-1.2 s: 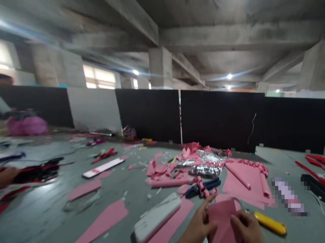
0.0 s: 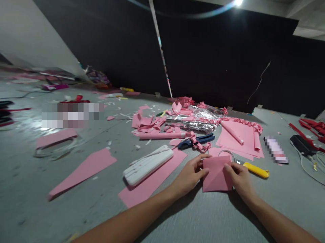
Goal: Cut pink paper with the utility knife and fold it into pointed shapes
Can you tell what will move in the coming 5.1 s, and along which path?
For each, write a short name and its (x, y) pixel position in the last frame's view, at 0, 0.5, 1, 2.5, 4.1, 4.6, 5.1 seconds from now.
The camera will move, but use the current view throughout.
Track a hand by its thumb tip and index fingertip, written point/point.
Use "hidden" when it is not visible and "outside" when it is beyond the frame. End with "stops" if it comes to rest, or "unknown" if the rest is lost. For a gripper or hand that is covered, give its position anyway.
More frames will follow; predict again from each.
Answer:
pink paper square: (217, 173) (218, 173) (219, 173) (219, 174) hidden (216, 166) (216, 167)
left hand: (212, 171)/(213, 159) (210, 163)/(209, 157) (207, 158)/(206, 157) (211, 165)/(210, 165) unknown

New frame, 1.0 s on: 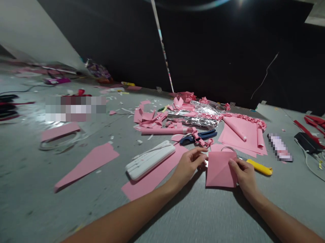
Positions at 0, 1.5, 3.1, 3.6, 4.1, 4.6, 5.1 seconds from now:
pink paper square: (222, 169) (221, 171) hidden (219, 163) (218, 164) (199, 143) (211, 157)
left hand: (210, 155)/(209, 154) (214, 161)/(212, 161) unknown

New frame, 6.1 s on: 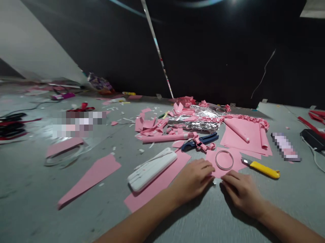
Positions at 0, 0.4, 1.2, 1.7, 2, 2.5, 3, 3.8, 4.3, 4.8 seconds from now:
pink paper square: (214, 172) (219, 170) (212, 154) (226, 169) (225, 168) (225, 169) (221, 178) (224, 175) (222, 175) (221, 175)
left hand: (215, 178)/(214, 178) (207, 170)/(210, 173) (195, 156)/(199, 151) (211, 179)/(223, 184) (217, 184)/(220, 177) (213, 170)/(213, 152) (214, 168)/(213, 171) (207, 176)/(221, 182) (218, 173)/(216, 173) (218, 169)/(216, 172)
right hand: (225, 183)/(221, 185) (229, 177)/(224, 175) (226, 180)/(219, 178) (236, 164)/(237, 178) (233, 166)/(234, 174) (233, 167)/(232, 174) (230, 170)/(225, 173) (232, 168)/(228, 172) (228, 171)/(224, 172) (226, 175)/(221, 174)

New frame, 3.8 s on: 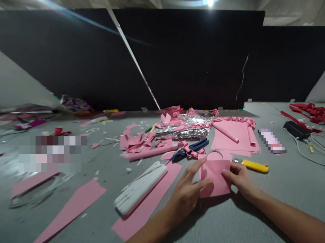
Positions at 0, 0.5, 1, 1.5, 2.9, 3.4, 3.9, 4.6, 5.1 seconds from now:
pink paper square: (215, 178) (213, 178) (212, 179) (212, 177) (213, 175) (213, 177) (213, 178) (214, 195) (215, 190)
left hand: (198, 183)/(212, 186) (209, 177)/(208, 178) (208, 174)/(207, 177) (208, 173)/(208, 176) (208, 172)/(206, 172) (210, 174)/(207, 170) (208, 175)/(209, 171) (213, 187)/(213, 174) (214, 184)/(210, 195)
right hand: (221, 170)/(220, 174) (219, 174)/(215, 175) (217, 178)/(213, 178) (217, 177)/(213, 176) (219, 177)/(214, 166) (216, 179)/(212, 168) (216, 183)/(211, 173) (207, 196)/(209, 201) (207, 198)/(205, 198)

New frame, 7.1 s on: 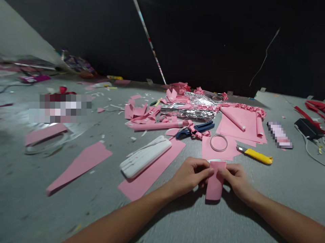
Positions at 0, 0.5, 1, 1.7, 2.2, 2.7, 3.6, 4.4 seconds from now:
pink paper square: (216, 180) (215, 183) (215, 186) (215, 182) (216, 180) (214, 176) (212, 167) (208, 161)
left hand: (216, 171)/(209, 180) (216, 171)/(212, 180) (217, 173)/(210, 182) (216, 170)/(208, 179) (216, 168)/(210, 176) (214, 165)/(207, 174) (210, 159)/(202, 170) (205, 153)/(198, 164)
right hand: (217, 167)/(210, 181) (221, 164)/(223, 181) (219, 163)/(225, 180) (219, 165)/(217, 181) (217, 167)/(209, 182) (214, 171)/(208, 184) (214, 169)/(214, 184) (214, 169)/(209, 184)

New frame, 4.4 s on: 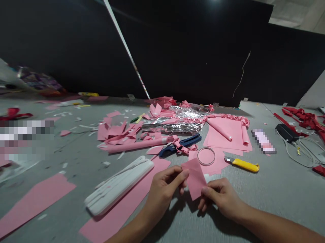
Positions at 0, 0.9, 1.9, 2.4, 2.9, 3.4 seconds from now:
pink paper square: (194, 178) (199, 188) (202, 196) (204, 203) (202, 205) (186, 180)
left hand: (190, 170)/(183, 184) (198, 178)/(192, 190) (198, 176)/(196, 184) (202, 183)/(201, 190) (202, 184)/(200, 192) (180, 164)/(180, 174)
right hand: (200, 187)/(197, 204) (204, 183)/(205, 197) (203, 182)/(205, 197) (202, 184)/(201, 199) (197, 191)/(200, 206) (201, 186)/(202, 203)

